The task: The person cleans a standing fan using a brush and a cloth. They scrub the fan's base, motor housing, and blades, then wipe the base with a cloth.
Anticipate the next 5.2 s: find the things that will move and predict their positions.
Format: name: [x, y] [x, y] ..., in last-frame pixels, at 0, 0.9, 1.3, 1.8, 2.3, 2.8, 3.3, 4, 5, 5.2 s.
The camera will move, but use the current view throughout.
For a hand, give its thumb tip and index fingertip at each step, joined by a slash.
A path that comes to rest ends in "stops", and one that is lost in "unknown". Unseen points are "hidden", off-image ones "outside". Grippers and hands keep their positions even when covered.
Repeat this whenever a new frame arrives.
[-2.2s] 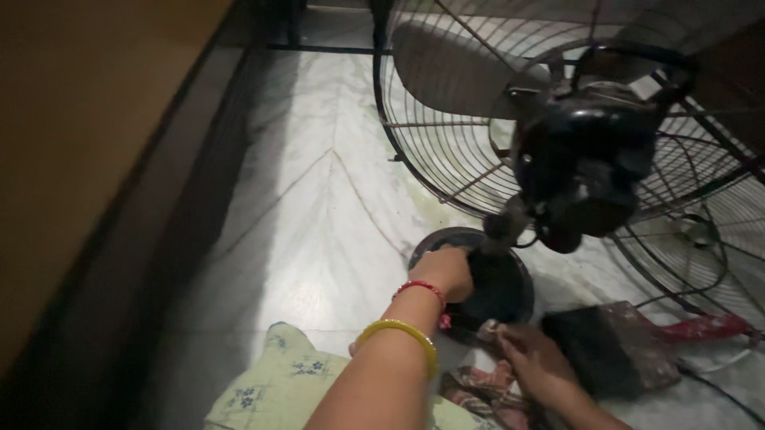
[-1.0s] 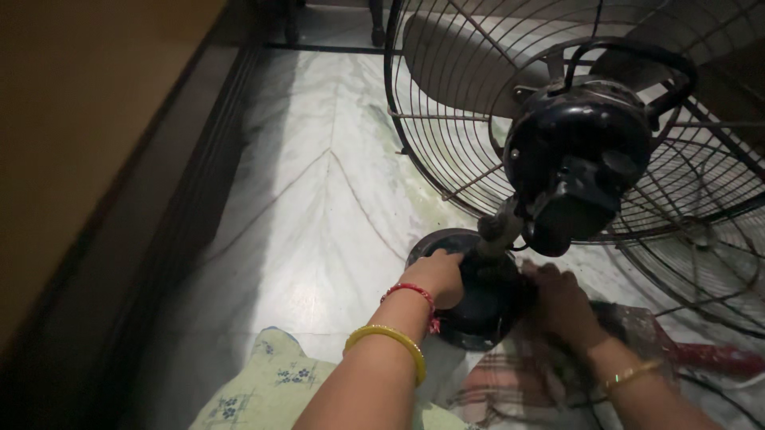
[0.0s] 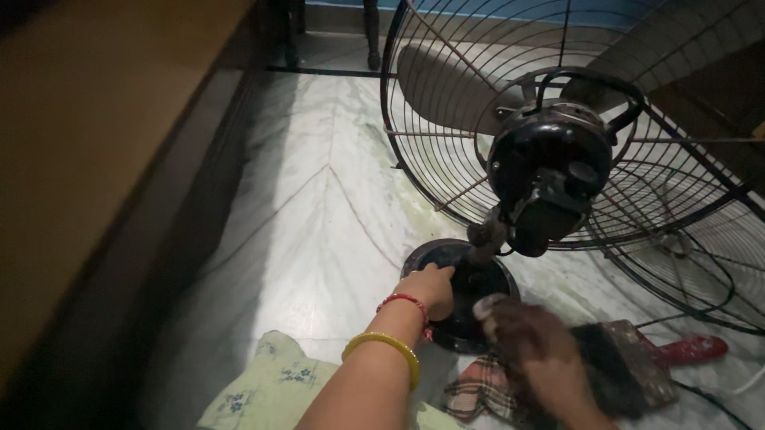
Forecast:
checkered pink and brown cloth: [488, 385] [470, 396] [475, 378] [438, 367] [433, 374] [411, 360] [426, 373] [428, 380] [426, 334] [423, 336]
left hand: [438, 298]/[452, 268] [437, 291]/[452, 266] [437, 289]/[451, 265] [424, 291]/[434, 275] [414, 270]/[412, 268] [407, 252]/[404, 252] [410, 245]/[401, 241] [407, 248]/[404, 243] [420, 244]/[406, 242] [426, 242]/[407, 243]
right hand: [512, 333]/[497, 314] [490, 368]/[478, 335] [450, 376]/[429, 333] [443, 370]/[430, 335] [432, 357]/[416, 321] [404, 317]/[400, 297] [395, 296]/[392, 264] [390, 291]/[386, 277] [406, 265]/[403, 253] [402, 266]/[398, 250]

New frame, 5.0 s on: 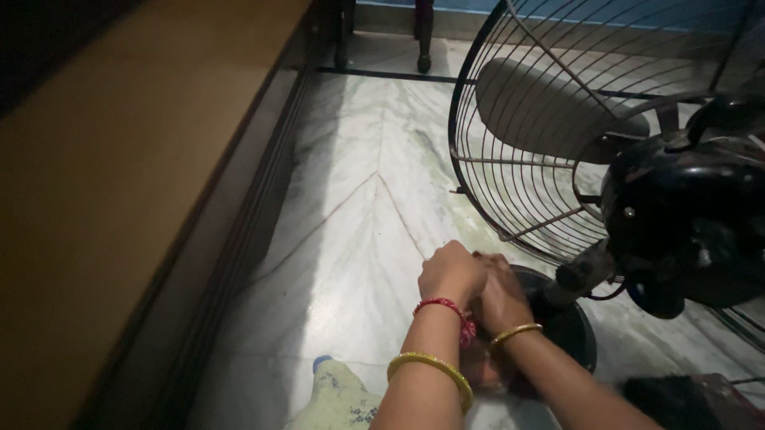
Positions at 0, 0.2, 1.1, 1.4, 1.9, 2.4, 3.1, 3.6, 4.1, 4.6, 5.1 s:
checkered pink and brown cloth: [480, 364] [480, 368] [473, 394] [477, 371] [418, 306] [415, 318] [470, 411] [493, 394] [519, 387] [535, 373] [528, 376]
left hand: [480, 268]/[463, 264] [487, 267]/[464, 264] [469, 271]/[463, 268] [488, 270]/[464, 268] [484, 261]/[471, 263] [487, 275]/[466, 270] [476, 276]/[469, 273] [511, 287]/[487, 280] [499, 315]/[490, 295] [513, 303]/[523, 285] [510, 304]/[519, 279]
right hand: [462, 288]/[458, 274] [459, 290]/[454, 272] [452, 323]/[459, 302] [467, 274]/[464, 279] [472, 290]/[476, 272] [453, 317]/[454, 285] [457, 360]/[446, 319] [496, 325]/[489, 294] [548, 381]/[524, 335] [563, 303]/[554, 305] [563, 309]/[555, 301]

